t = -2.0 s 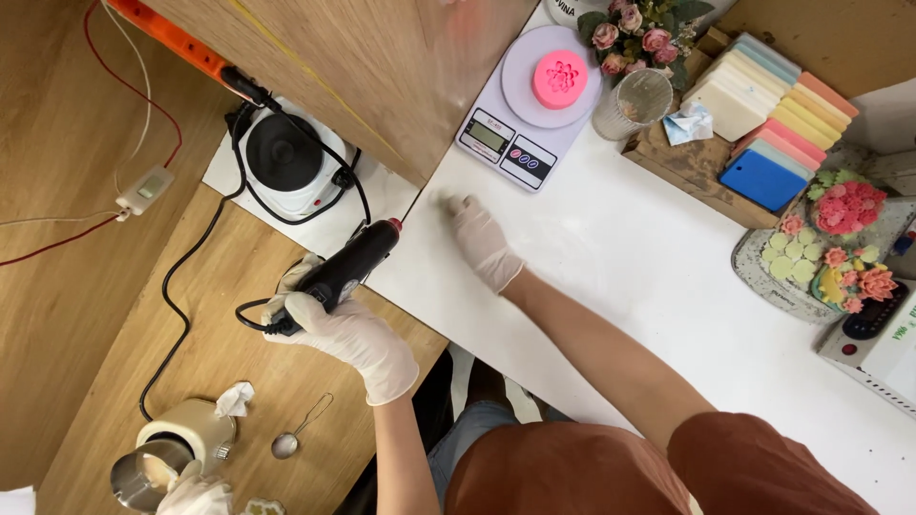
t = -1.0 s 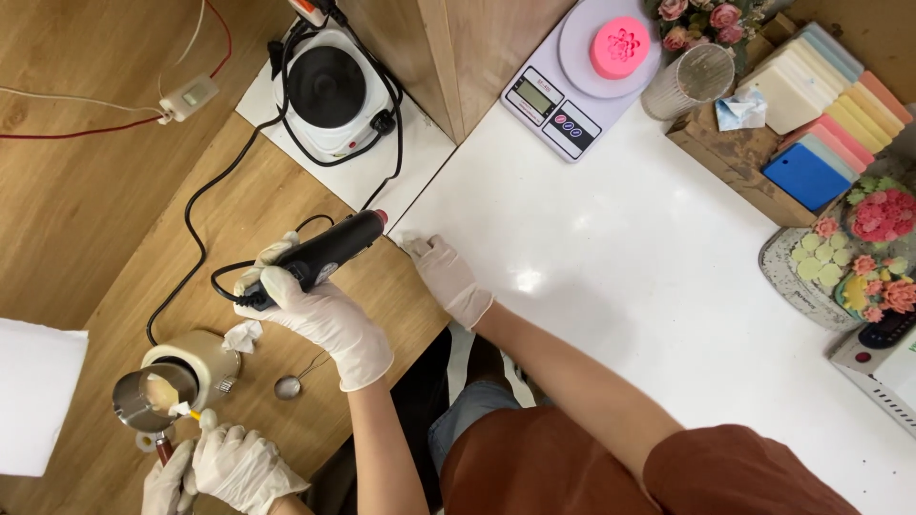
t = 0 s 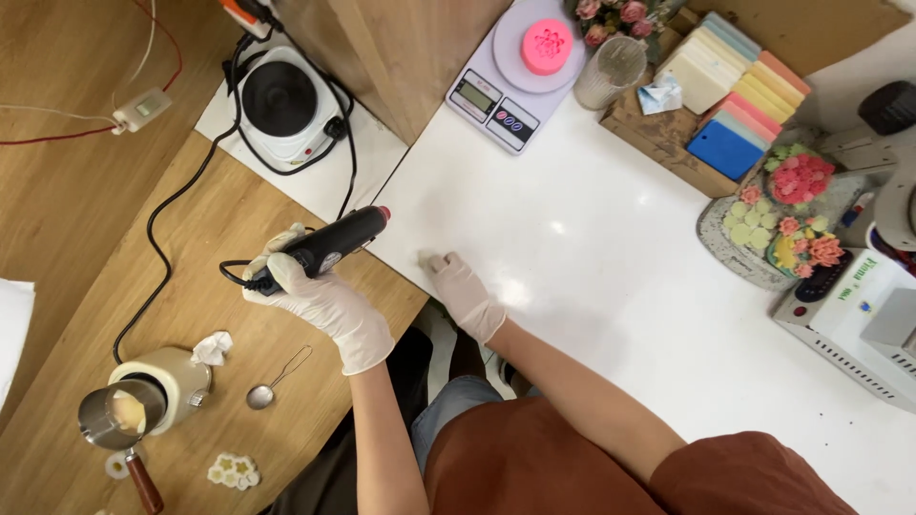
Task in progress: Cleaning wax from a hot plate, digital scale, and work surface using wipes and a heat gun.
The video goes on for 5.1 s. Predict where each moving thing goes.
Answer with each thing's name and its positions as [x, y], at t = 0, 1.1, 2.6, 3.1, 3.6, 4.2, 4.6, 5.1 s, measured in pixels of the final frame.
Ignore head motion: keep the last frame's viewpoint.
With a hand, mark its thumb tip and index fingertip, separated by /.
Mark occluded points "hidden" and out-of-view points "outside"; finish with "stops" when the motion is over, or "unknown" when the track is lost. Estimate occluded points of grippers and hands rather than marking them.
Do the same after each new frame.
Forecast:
black heat gun: [323, 248] [406, 234] [357, 248] [395, 230] [381, 232] [335, 225] [338, 222] [329, 220]
crumpled white wipe: [426, 260] [600, 320] hidden hidden hidden hidden [520, 230] [537, 252]
round pink silicone mold: [547, 46] [547, 46] [485, 65] [253, 28] hidden hidden hidden hidden
left hand: [278, 253]/[263, 257] [356, 233]/[340, 229] [336, 241]/[324, 238] [51, 407]/[84, 377] [265, 293]/[272, 279] [301, 221]/[291, 215] [289, 218]/[281, 220] [266, 234]/[266, 232]
right hand: [444, 273]/[433, 252] [605, 336]/[604, 313] [491, 87]/[504, 37] outside unknown

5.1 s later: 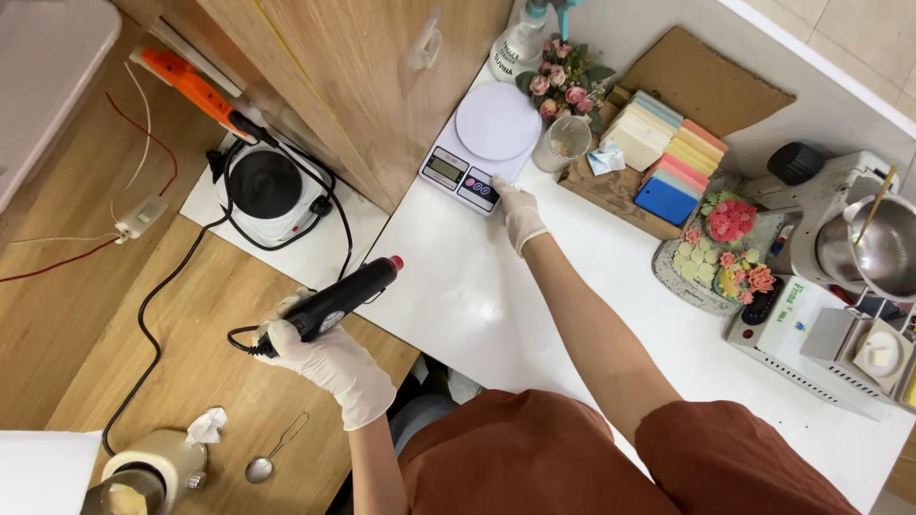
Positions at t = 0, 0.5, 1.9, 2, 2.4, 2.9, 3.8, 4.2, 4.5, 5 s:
black heat gun: [335, 302] [348, 315] [523, 269] [516, 264] [529, 250] [530, 233] [534, 215] [543, 213] [541, 205] [547, 206]
crumpled white wipe: [519, 302] [534, 317] [641, 398] [637, 395] [633, 383] [637, 381] [645, 381] [642, 379] [650, 376] [652, 374]
lavender digital scale: [484, 145] [490, 280] [521, 319] stops
left hand: [281, 323]/[277, 318] [278, 334]/[298, 320] [509, 242]/[486, 233] [501, 237]/[480, 229] [526, 222]/[504, 212] [524, 199]/[504, 191] [530, 165]/[508, 160] [543, 147]/[521, 147] [552, 135]/[531, 135] [565, 136]/[541, 135]
right hand: [494, 178]/[497, 194] [514, 312]/[514, 311] [637, 398]/[637, 387] [636, 393]/[637, 387] [627, 388]/[637, 367] [635, 382]/[638, 367] [643, 379]/[636, 368] [643, 382]/[634, 375] [651, 381]/[644, 372] [668, 380]/[650, 370]

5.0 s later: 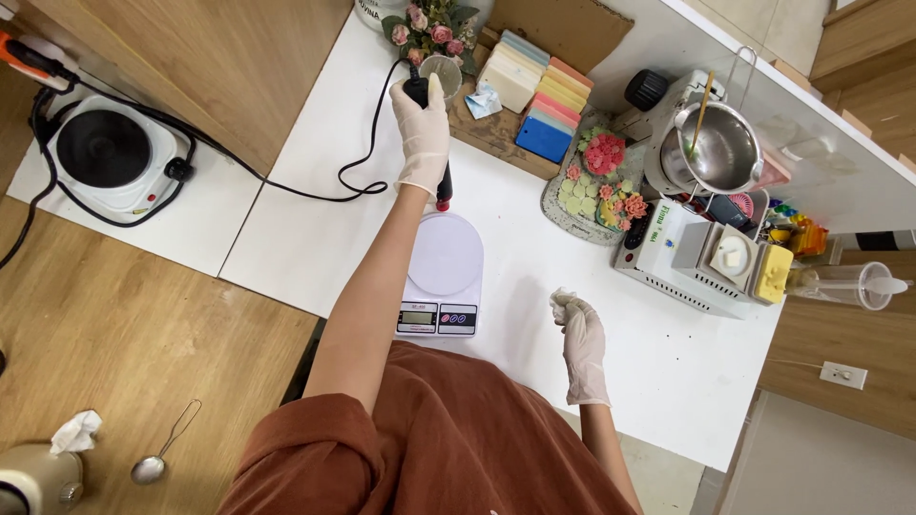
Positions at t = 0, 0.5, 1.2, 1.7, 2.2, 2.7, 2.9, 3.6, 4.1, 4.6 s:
black heat gun: [435, 154] [443, 155] [484, 203] [474, 243] [490, 248] [508, 246] [508, 248] [503, 242] [484, 246] [436, 252]
crumpled white wipe: [561, 303] [552, 297] [542, 306] [545, 308] [563, 315] [570, 328] [565, 322] [549, 308] [546, 308] [527, 300]
left hand: [437, 77]/[417, 81] [445, 81]/[427, 86] [501, 151]/[480, 145] [471, 201]/[456, 192] [482, 204]/[467, 202] [503, 206]/[487, 202] [503, 208]/[487, 203] [502, 203]/[484, 193] [486, 206]/[469, 198] [425, 217]/[410, 213]
right hand: [574, 305]/[560, 300] [544, 299]/[548, 296] [531, 313]/[544, 301] [566, 306]/[540, 297] [578, 314]/[560, 307] [577, 328]/[575, 317] [569, 326]/[567, 316] [549, 311]/[549, 300] [546, 310]/[547, 302] [529, 305]/[530, 295]

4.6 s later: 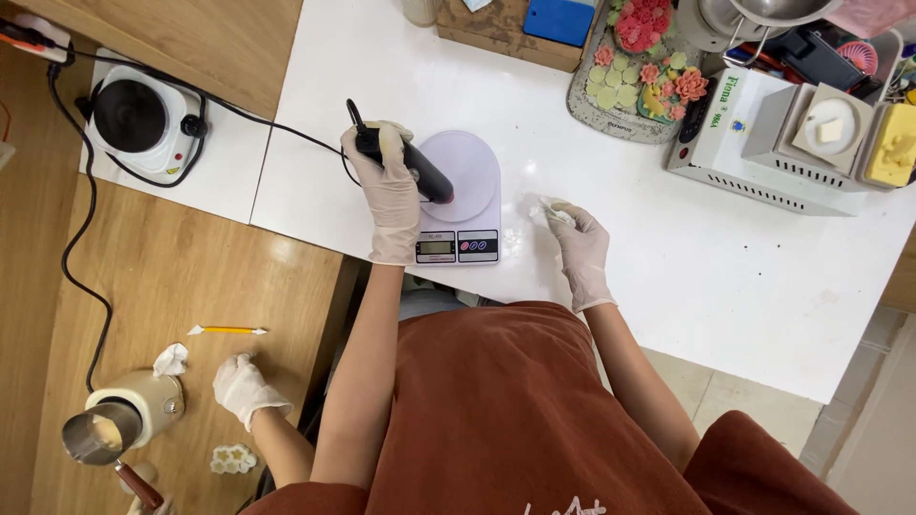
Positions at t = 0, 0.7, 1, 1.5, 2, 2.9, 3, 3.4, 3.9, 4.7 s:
black heat gun: [414, 167] [340, 189] [343, 189] [350, 183] [354, 185] [356, 187] [355, 188] [350, 190] [342, 193] [318, 196]
crumpled white wipe: [548, 212] [450, 193] [440, 189] [450, 185] [499, 170] [478, 192] [450, 222] [461, 215] [469, 139] [415, 145]
left hand: [391, 128]/[380, 127] [299, 162]/[300, 161] [300, 161]/[304, 160] [307, 157]/[308, 156] [316, 158]/[312, 156] [315, 160]/[314, 159] [314, 161]/[312, 160] [308, 164]/[305, 160] [298, 169]/[296, 164] [273, 174]/[272, 171]
right hand: [549, 216]/[552, 206] [453, 227]/[447, 184] [447, 216]/[440, 179] [453, 217]/[449, 178] [484, 200]/[490, 161] [478, 232]/[471, 193] [466, 249]/[451, 213] [473, 249]/[457, 217] [458, 181]/[461, 139] [417, 186]/[412, 143]

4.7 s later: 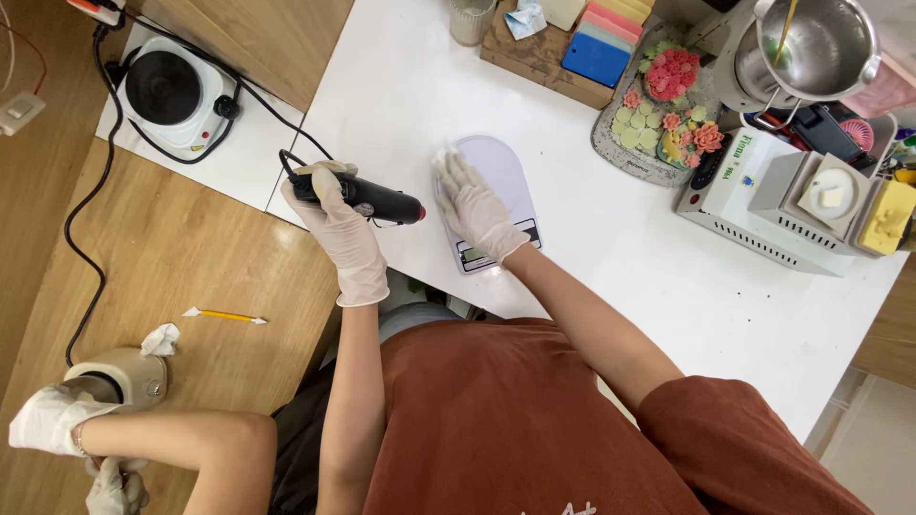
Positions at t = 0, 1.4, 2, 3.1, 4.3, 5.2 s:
black heat gun: [362, 197] [416, 198] [512, 182] [569, 158] [496, 157] [487, 151]
crumpled white wipe: [447, 160] [499, 235] [579, 199] [615, 210] [534, 170] [493, 223]
lavender digital scale: [485, 202] [500, 206] [500, 206] [500, 206] [498, 193] [509, 189]
left hand: [325, 172]/[321, 169] [374, 172]/[369, 167] [490, 147]/[483, 146] [578, 125]/[563, 116] [483, 117]/[472, 116] [465, 113]/[457, 112]
right hand: [444, 200]/[443, 158] [495, 270]/[493, 226] [575, 228]/[577, 201] [604, 235]/[611, 208] [526, 212]/[527, 178] [496, 260]/[490, 222]

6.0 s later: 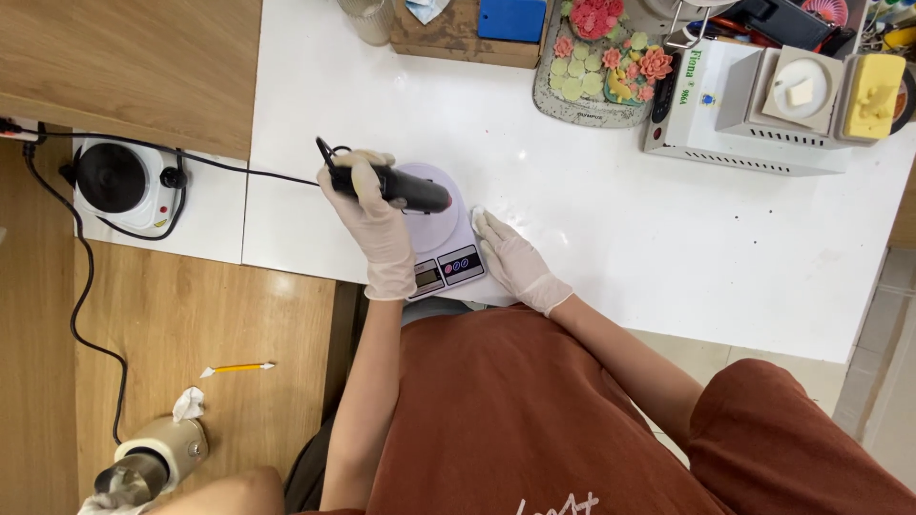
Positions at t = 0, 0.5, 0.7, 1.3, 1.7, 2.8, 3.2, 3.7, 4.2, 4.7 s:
black heat gun: [396, 187] [469, 269] [480, 273] [474, 283] [410, 289] [374, 291] [232, 293] [222, 294] [248, 273] [299, 273]
crumpled white wipe: [478, 217] [510, 216] [510, 219] [478, 236] [471, 200] [424, 167] [356, 161] [365, 242] [430, 179] [448, 226]
lavender digital scale: [432, 230] [426, 235] [426, 235] [426, 235] [424, 231] [400, 227] [377, 226] [373, 223] [377, 228] [399, 223]
left hand: [363, 165]/[358, 160] [492, 293]/[476, 280] [512, 309]/[504, 295] [515, 323]/[503, 309] [447, 315]/[426, 311] [408, 306]/[382, 299] [231, 300]/[212, 297] [219, 293]/[196, 298] [233, 279]/[210, 276] [273, 277]/[256, 269]
right hand: [483, 246]/[472, 209] [516, 248]/[508, 213] [516, 252]/[506, 218] [487, 273]/[476, 241] [475, 230]/[464, 205] [437, 177]/[417, 168] [369, 171]/[352, 168] [386, 246]/[359, 238] [452, 205]/[426, 186] [475, 255]/[445, 237]

